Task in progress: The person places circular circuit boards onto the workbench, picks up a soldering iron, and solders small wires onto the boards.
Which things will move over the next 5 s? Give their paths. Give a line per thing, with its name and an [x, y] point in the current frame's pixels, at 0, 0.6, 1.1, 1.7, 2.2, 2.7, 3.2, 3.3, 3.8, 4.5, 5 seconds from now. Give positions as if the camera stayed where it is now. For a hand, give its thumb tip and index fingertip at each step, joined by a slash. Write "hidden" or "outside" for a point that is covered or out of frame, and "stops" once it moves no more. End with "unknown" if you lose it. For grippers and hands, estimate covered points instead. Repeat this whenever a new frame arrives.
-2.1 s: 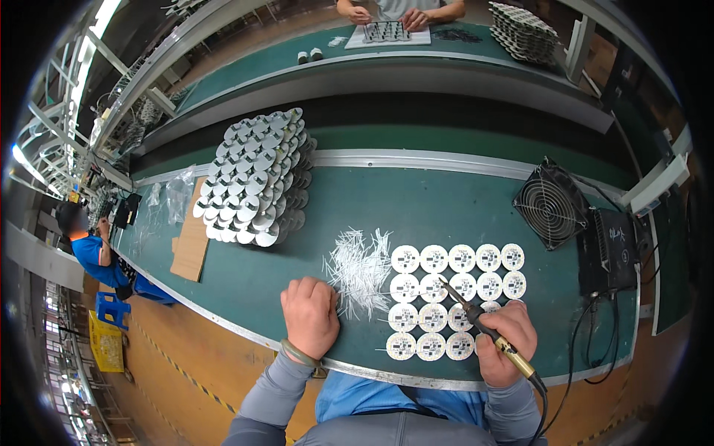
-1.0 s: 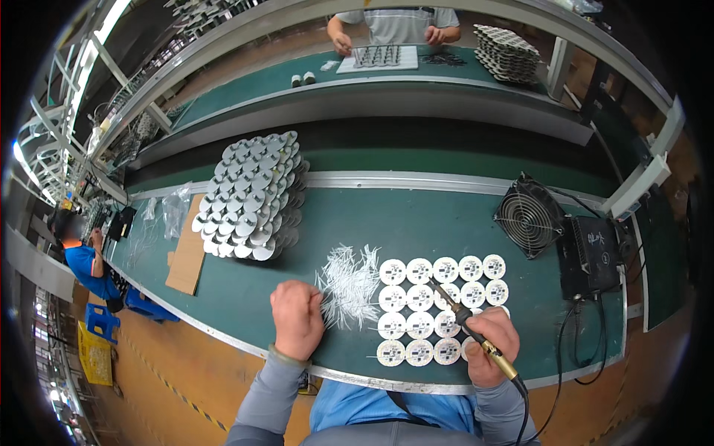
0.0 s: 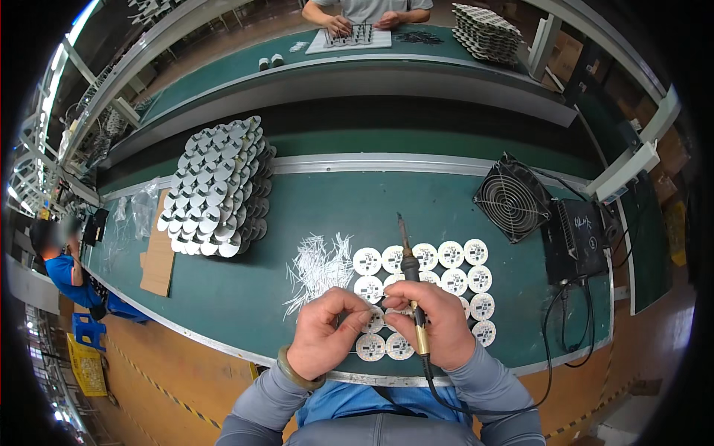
soldering iron with gold and black handle: [414, 288] [420, 290] [420, 293] [455, 295] [440, 298] [438, 299] [438, 300] [440, 297] [457, 284] stops
short white wire leads: [376, 313] [383, 313] [390, 312] [389, 285] [389, 265] [389, 266] [389, 266] [390, 267] [391, 265] hidden hidden
left hand: [365, 316]/[363, 314] [372, 321]/[372, 317] [380, 319]/[378, 317] [371, 269]/[376, 266] [376, 273]/[381, 267] [376, 273]/[381, 267] [375, 273]/[380, 268] [376, 273]/[380, 268] [377, 271]/[381, 268] [356, 283]/[356, 281] [374, 331]/[376, 329]
right hand: [390, 317]/[391, 287] [394, 318]/[396, 289] [394, 319]/[397, 294] [439, 293]/[447, 275] [425, 305]/[436, 286] [426, 308]/[432, 288] [426, 304]/[430, 290] [429, 302]/[432, 288] [447, 289]/[448, 275] [447, 285]/[452, 270] [443, 284]/[451, 270]

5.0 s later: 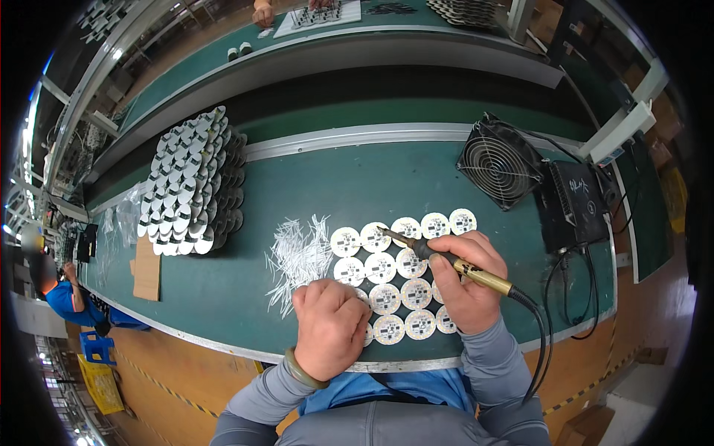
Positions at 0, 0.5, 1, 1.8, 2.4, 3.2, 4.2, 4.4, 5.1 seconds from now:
soldering iron with gold and black handle: [444, 259] [446, 256] [444, 256] [450, 257] [443, 277] [400, 256] [423, 256] [428, 254] [465, 256]
panel of round white circuit boards: [413, 279] [413, 279] [413, 278] [384, 285] [403, 285] stops
short white wire leads: hidden hidden hidden hidden [346, 294] [371, 297] [388, 277] [391, 275] [390, 254]
left hand: [362, 316]/[363, 314] [348, 303]/[353, 298] [363, 318]/[366, 312] [304, 314]/[307, 308] [339, 291]/[341, 295] [349, 301]/[355, 295] [379, 285]/[379, 282] [383, 283]/[383, 277] [380, 260]/[383, 258]
right hand: [429, 262]/[436, 245] [430, 265]/[439, 243] [429, 268]/[437, 244] [431, 274]/[437, 246] [410, 302]/[416, 287] [379, 301]/[368, 257] [398, 286]/[397, 247] [399, 283]/[401, 247] [444, 265]/[447, 246]

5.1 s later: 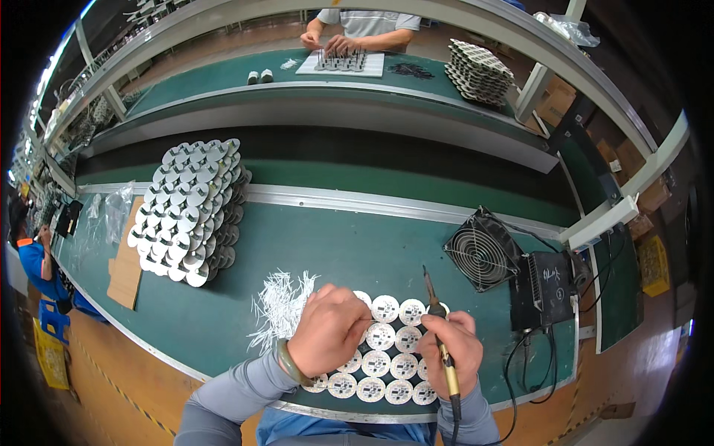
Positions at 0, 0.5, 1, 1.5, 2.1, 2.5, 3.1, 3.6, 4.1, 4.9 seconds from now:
soldering iron with gold and black handle: [441, 333] [430, 352] [428, 353] [420, 356] [435, 349] [439, 343] [422, 335] [418, 334] [415, 327] [414, 326]
left hand: [362, 323]/[365, 322] [368, 315]/[374, 312] [369, 316]/[374, 313] [369, 317]/[373, 313] [371, 317]/[374, 315] [357, 304]/[360, 304] [267, 325]/[265, 325] [295, 328]/[292, 330] [285, 319]/[283, 322] [295, 320]/[299, 313]
right hand: [421, 338]/[426, 323] [411, 356]/[423, 340] [407, 359]/[420, 341] [403, 359]/[414, 345] [417, 355]/[429, 339] [420, 350]/[432, 334] [403, 358]/[406, 342] [404, 352]/[403, 340] [402, 347]/[399, 336] [403, 339]/[397, 330]

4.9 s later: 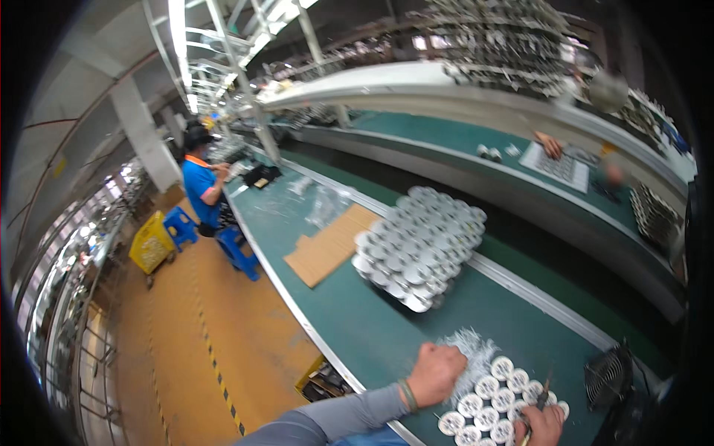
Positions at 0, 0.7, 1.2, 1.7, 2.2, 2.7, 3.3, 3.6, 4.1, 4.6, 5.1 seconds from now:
soldering iron with gold and black handle: [538, 411] [546, 406] [542, 423] [551, 418] [548, 414] [554, 413] [555, 415] [552, 412] [547, 414] [563, 422] outside
short white wire leads: hidden hidden hidden [469, 381] [514, 421] [518, 415] [518, 419] [516, 415] [515, 419] [513, 412] [512, 405]
left hand: [452, 371]/[460, 367] [458, 361]/[464, 358] [457, 358]/[459, 356] [466, 377]/[467, 377] [500, 421]/[500, 420] [511, 415]/[511, 417] [509, 421]/[508, 422] [504, 417]/[503, 418] [505, 420]/[509, 418] [497, 407]/[507, 405] [499, 406]/[507, 402]
right hand: [523, 419]/[526, 409] [529, 416]/[533, 406] [525, 425]/[531, 418] [526, 424]/[538, 411] [513, 428]/[532, 409] [516, 423]/[533, 412] [519, 422]/[531, 418] [514, 424]/[531, 411] [511, 426]/[528, 414] [531, 432]/[550, 415] outside/[540, 436]

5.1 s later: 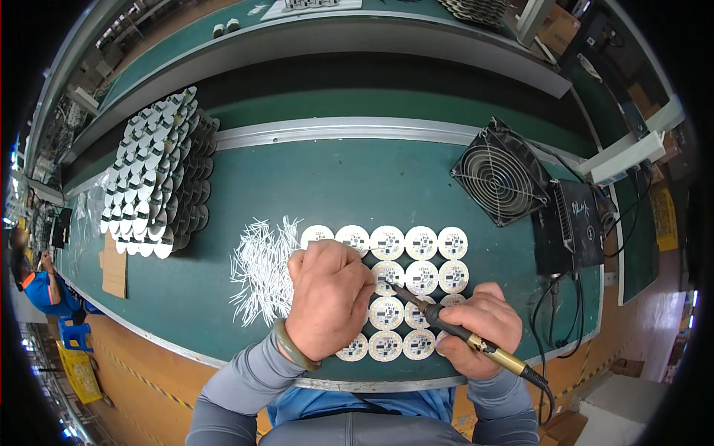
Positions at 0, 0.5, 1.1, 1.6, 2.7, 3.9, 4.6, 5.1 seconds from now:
soldering iron with gold and black handle: [453, 327] [447, 325] [443, 326] [454, 321] [443, 329] [460, 314] [464, 301] [459, 306]
left hand: [364, 289]/[368, 282] [362, 290]/[368, 284] [365, 292]/[369, 284] [365, 292]/[369, 286] [366, 292]/[369, 286] [366, 291]/[368, 287] [291, 277]/[292, 278] [257, 293]/[255, 297]
right hand: [422, 349]/[446, 311] [416, 355]/[439, 310] [416, 339]/[434, 311] [427, 333]/[444, 311] [419, 336]/[432, 317] [435, 333]/[453, 303] [437, 328]/[455, 293] [440, 329]/[452, 297]

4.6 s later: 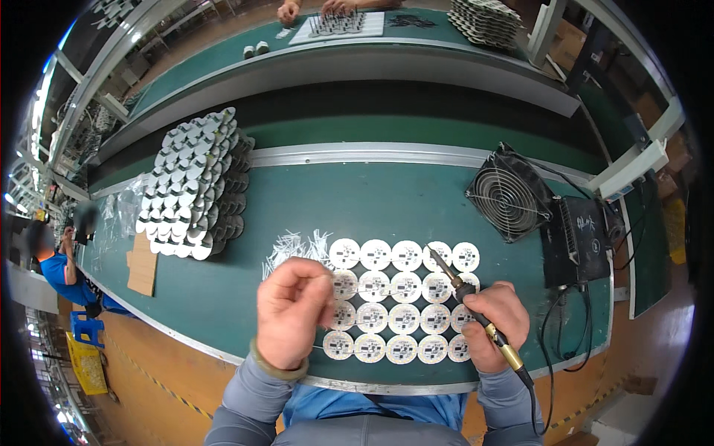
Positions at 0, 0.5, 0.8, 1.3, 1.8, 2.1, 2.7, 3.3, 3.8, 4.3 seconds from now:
soldering iron with gold and black handle: [475, 308] [471, 312] [469, 312] [466, 310] [448, 311] [430, 301] [440, 308] [439, 310] [470, 351] [458, 367]
short white wire leads: hidden hidden hidden hidden [327, 294] [388, 330] [393, 328] [394, 325] stops
left hand: [322, 282]/[322, 283] [287, 298]/[285, 301] [306, 290]/[304, 290] [299, 289]/[299, 287] [320, 297]/[319, 302] [380, 334]/[384, 334] [385, 330]/[387, 331] [385, 330]/[385, 329] [380, 330]/[384, 323] unknown
right hand: [451, 332]/[467, 300] [454, 333]/[465, 305] [451, 329]/[461, 304] [449, 328]/[458, 305] [414, 322]/[421, 311] [398, 328]/[400, 308] [399, 328]/[413, 314] [402, 328]/[416, 307] [442, 380]/[459, 343] [437, 389]/[449, 356]

